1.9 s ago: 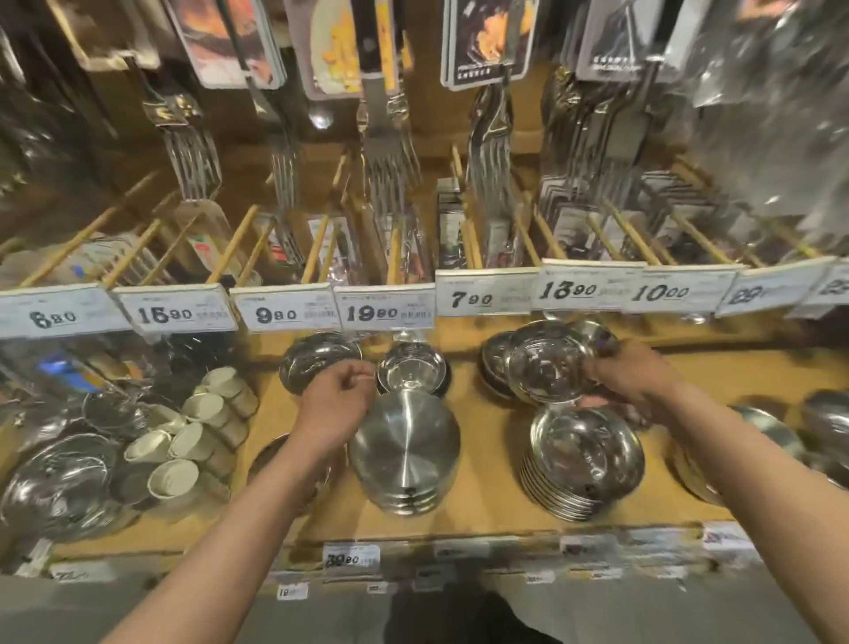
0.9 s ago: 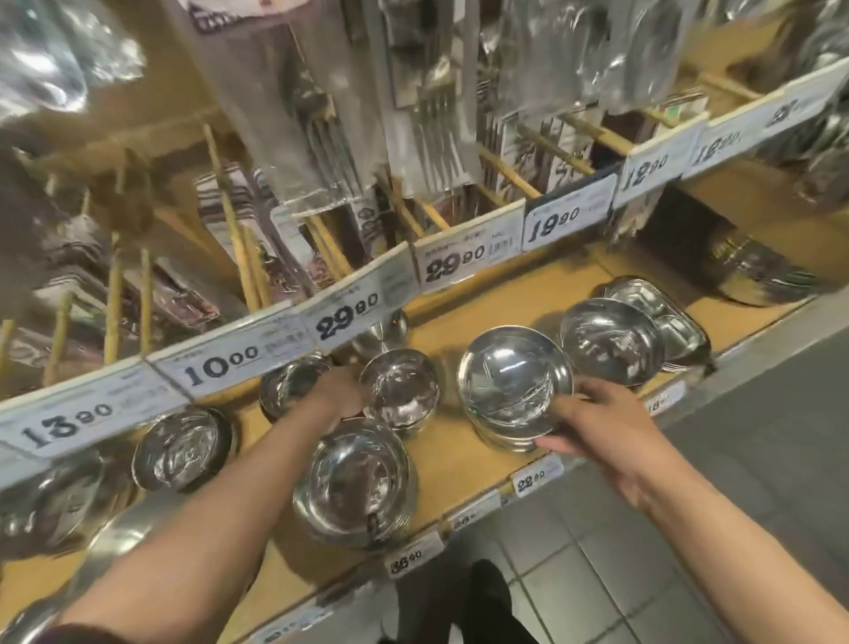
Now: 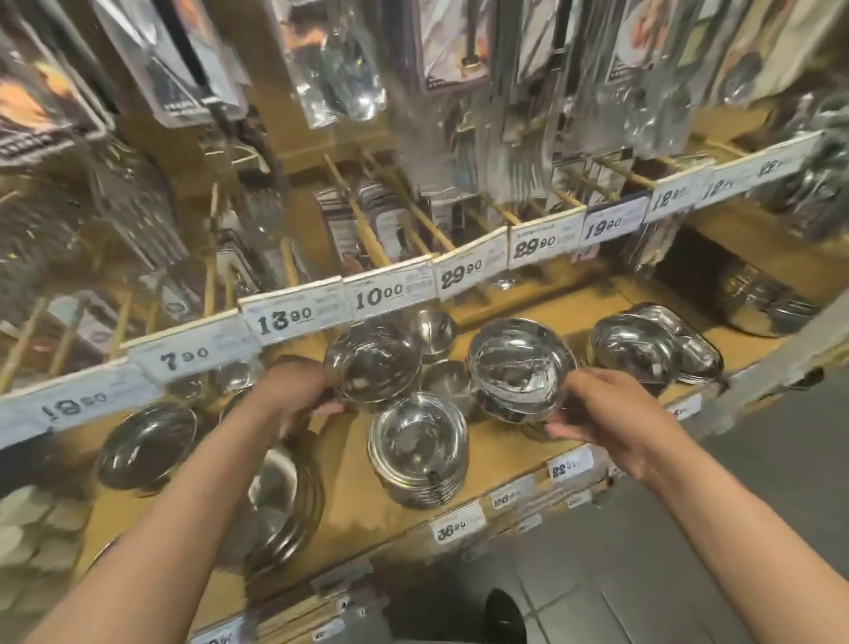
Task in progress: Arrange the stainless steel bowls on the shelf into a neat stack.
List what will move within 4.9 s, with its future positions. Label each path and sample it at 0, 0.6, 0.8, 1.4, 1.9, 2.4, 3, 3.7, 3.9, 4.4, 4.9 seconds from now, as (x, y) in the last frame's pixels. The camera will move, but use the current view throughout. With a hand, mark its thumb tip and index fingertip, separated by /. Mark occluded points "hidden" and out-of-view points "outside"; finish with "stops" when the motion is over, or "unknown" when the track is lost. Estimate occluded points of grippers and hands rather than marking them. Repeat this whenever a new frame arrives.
shiny steel bowl: (520, 365) (302, 447) (236, 494) (171, 505) (107, 542) (96, 567) (101, 561) (93, 567) (103, 561) (103, 561) (93, 566)
shiny steel bowl: (373, 360) (59, 564) outside (106, 575) (110, 590) hidden hidden hidden hidden hidden hidden
left hand: (342, 381)/(339, 392) (24, 608)/(10, 607) outside (62, 589)/(68, 607) (69, 585)/(78, 591) (35, 610)/(46, 604) (46, 595)/(51, 596) (47, 583)/(54, 578) (46, 589)/(62, 573) (53, 585)/(70, 577) (52, 581)/(55, 589)
right hand: (555, 392)/(546, 391) (345, 469)/(333, 481) (272, 503)/(250, 533) (200, 525)/(181, 507) (123, 530)/(132, 510) (111, 543)/(120, 525) (117, 583)/(138, 563) (112, 587)/(115, 585) (117, 586)/(130, 591) (117, 590)/(134, 598) (126, 577)/(121, 602)

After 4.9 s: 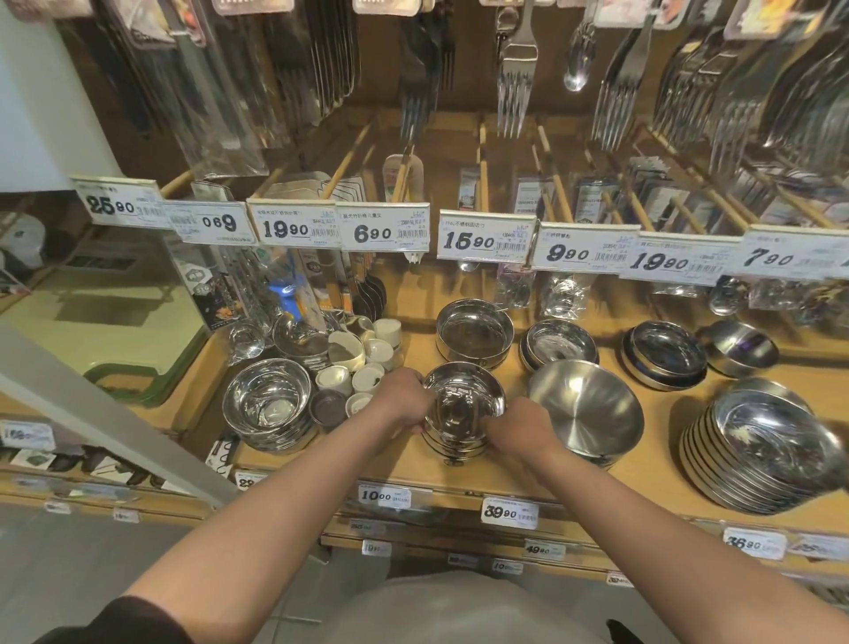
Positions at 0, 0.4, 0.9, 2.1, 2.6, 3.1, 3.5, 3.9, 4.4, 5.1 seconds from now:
wide steel bowl: (474, 332) (474, 332) (473, 332) (427, 323) (424, 338) (398, 346) (431, 342) (543, 361) (788, 403) outside
flared-rim steel bowl: hidden hidden hidden (489, 333) (486, 340) (470, 341) (519, 328) (695, 355) outside outside
left hand: (432, 394)/(431, 401) (427, 392)/(426, 398) (453, 327)/(446, 337) (396, 325)/(399, 329) (384, 350)/(380, 335) (358, 362)/(354, 344) (392, 367)/(395, 360) (507, 379)/(507, 373) (744, 417)/(741, 411) outside
right hand: (486, 419)/(496, 436) (485, 418)/(493, 431) (597, 338)/(590, 334) (553, 327)/(544, 325) (490, 347)/(491, 354) (485, 346)/(488, 352) (541, 339)/(537, 338) (725, 387)/(722, 383) outside outside

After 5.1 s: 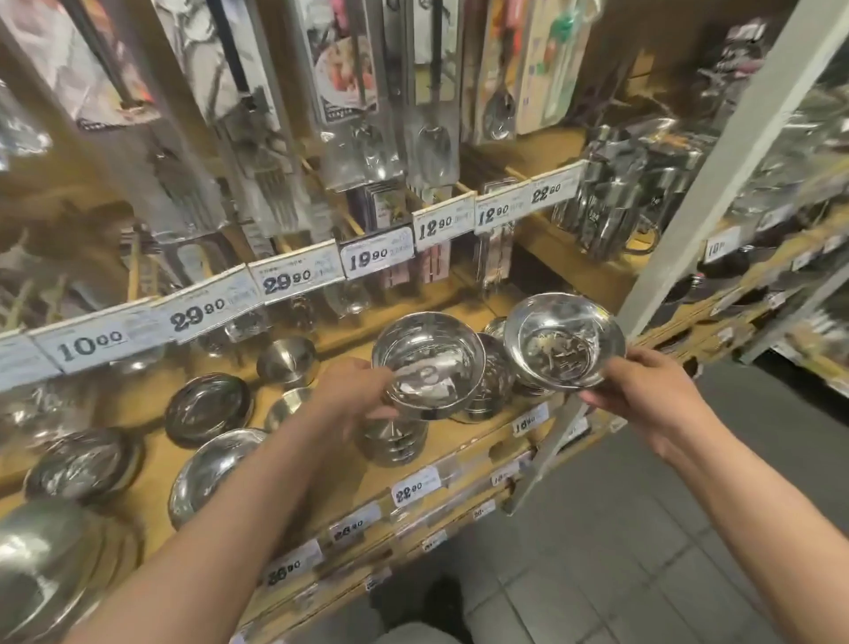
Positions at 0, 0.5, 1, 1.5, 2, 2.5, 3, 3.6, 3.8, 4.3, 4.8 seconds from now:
wide steel bowl: (428, 363) (471, 345) (469, 354) (470, 354) (469, 354) (476, 351) stops
flared-rim steel bowl: (562, 341) (546, 297) (540, 312) (538, 318) (540, 317) (518, 336) (420, 397) (220, 452) (219, 459) (241, 468) (247, 469)
left hand: (390, 387)/(390, 387) (450, 360)/(449, 364) (465, 367)/(453, 371) (457, 373)/(459, 371) (460, 373)/(455, 373) (467, 338)/(469, 359) (398, 448)/(394, 441) (146, 496)/(153, 504) (145, 502)/(157, 507) (172, 505)/(176, 492) (174, 492)/(171, 487)
right hand: (590, 367)/(589, 356) (572, 316)/(569, 309) (571, 323)/(567, 318) (570, 330)/(564, 324) (574, 330)/(571, 322) (563, 355)/(549, 351) (475, 383)/(466, 383) (268, 438)/(256, 432) (252, 456)/(248, 440) (271, 462)/(255, 455) (267, 459)/(272, 440)

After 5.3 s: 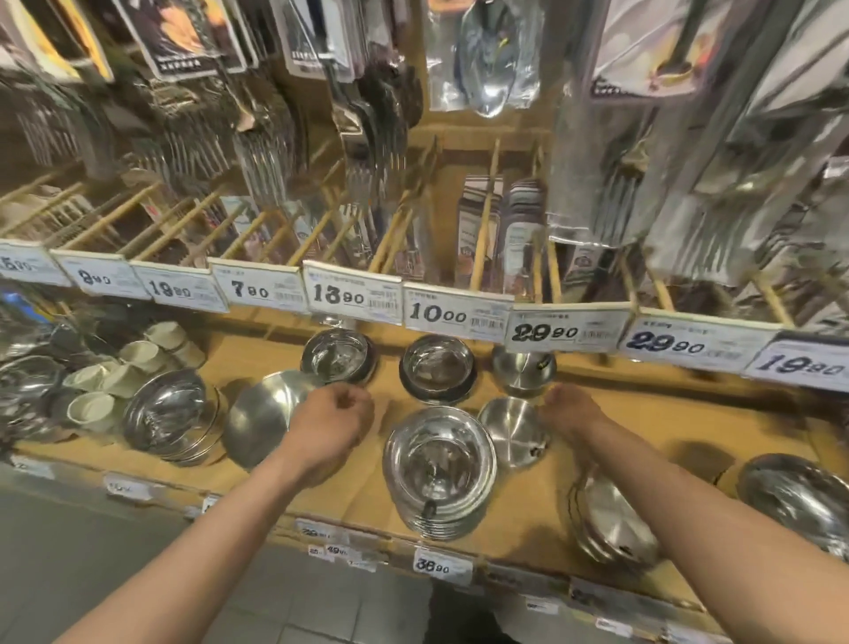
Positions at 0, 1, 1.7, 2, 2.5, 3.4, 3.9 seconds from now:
small brushed steel bowl: (512, 430) (602, 408) (651, 498) (669, 487) (652, 499) (645, 524) (645, 524)
small brushed steel bowl: (523, 368) (523, 368) (537, 371) (542, 388) (540, 387) (652, 466) (658, 470)
left hand: (366, 400)/(372, 408) (482, 366)/(491, 370) (528, 390)/(521, 373) (524, 396)/(518, 379) (519, 370)/(515, 369) (616, 432)/(623, 439) (603, 460)/(611, 450)
right hand: (528, 404)/(535, 411) (629, 425)/(639, 419) (672, 553)/(678, 524) (694, 543)/(695, 524) (680, 530)/(681, 532) (746, 492)/(725, 506) (696, 496)/(708, 504)

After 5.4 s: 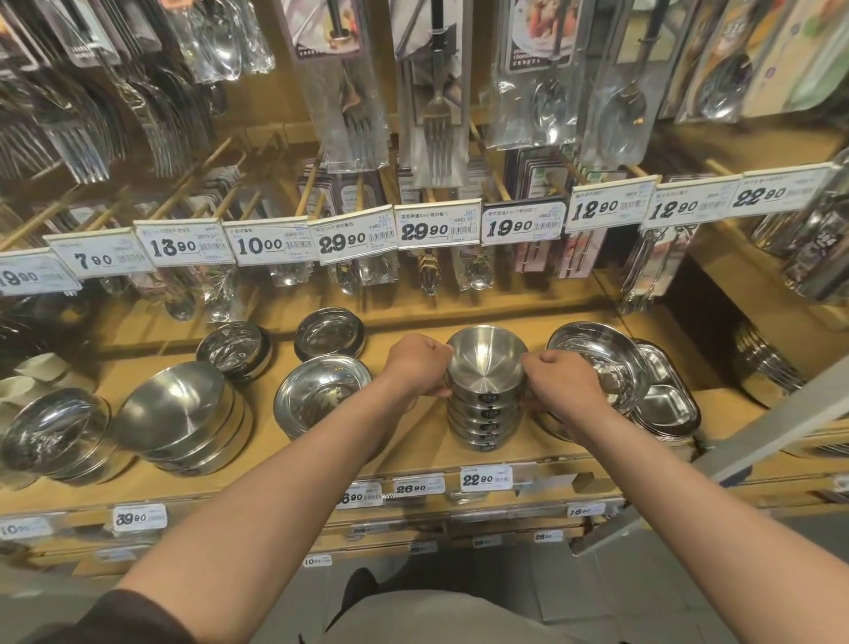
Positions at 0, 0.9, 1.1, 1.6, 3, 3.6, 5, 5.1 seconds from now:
flared-rim steel bowl: (320, 393) (320, 393) (320, 393) (320, 393) (320, 393) (322, 386) (320, 368) (320, 368)
small brushed steel bowl: (484, 397) (474, 376) (467, 361) (466, 351) (466, 351) (466, 351) hidden hidden
small brushed steel bowl: (486, 360) (475, 338) (468, 324) stops
stack of small brushed steel bowls: (483, 424) (473, 403) (467, 386) (465, 370) stops
stack of flared-rim steel bowls: (329, 414) (329, 414) (329, 414) (329, 414) (329, 414) (339, 428) (353, 416) (353, 416)
shallow steel bowl: (329, 333) (329, 333) (329, 333) (329, 333) (329, 333) (329, 333) (308, 335) (300, 335)
flared-rim steel bowl: hidden hidden hidden hidden (332, 345) (332, 345) (305, 347) (297, 348)
left hand: (450, 348)/(455, 365) (440, 353)/(454, 374) (435, 342)/(449, 362) (500, 404)/(510, 418) (322, 488)/(341, 494) (282, 401)/(305, 402) (286, 353)/(289, 355) (276, 353)/(280, 354)
right hand: (525, 360)/(527, 388) (506, 351)/(490, 348) (499, 340)/(480, 336) (601, 458)/(582, 454) (440, 426)/(430, 426) (372, 387)/(372, 387) (412, 371)/(401, 367) (409, 367)/(399, 363)

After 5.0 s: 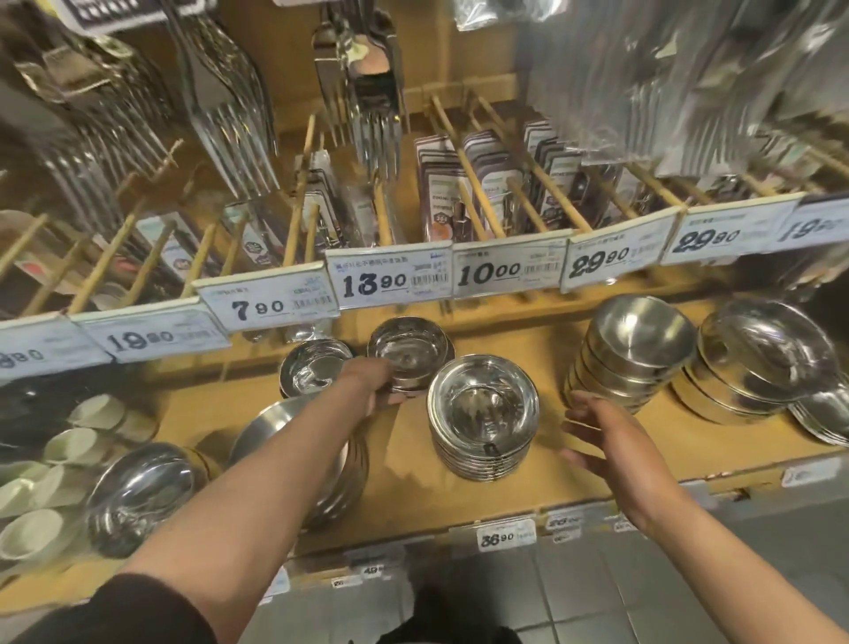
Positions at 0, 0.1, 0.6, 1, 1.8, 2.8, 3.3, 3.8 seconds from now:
shallow steel bowl: (409, 349) (402, 351) (373, 373) (382, 453) (276, 442) (324, 425) (303, 461) (302, 500)
flared-rim steel bowl: (413, 365) (406, 368) (380, 390) (397, 475) (468, 410) (486, 398) stops
left hand: (395, 375)/(393, 375) (386, 377)/(385, 376) (349, 404)/(362, 395) (349, 507)/(365, 491) (254, 493)/(253, 455) (293, 459)/(300, 439) (279, 502)/(283, 475) (274, 552)/(277, 520)
right hand: (586, 397)/(565, 391) (586, 393)/(565, 387) (558, 378)/(537, 377) (445, 444)/(437, 430) (506, 424)/(502, 420) (525, 401)/(536, 385) (529, 402)/(531, 380) (532, 412)/(537, 397)

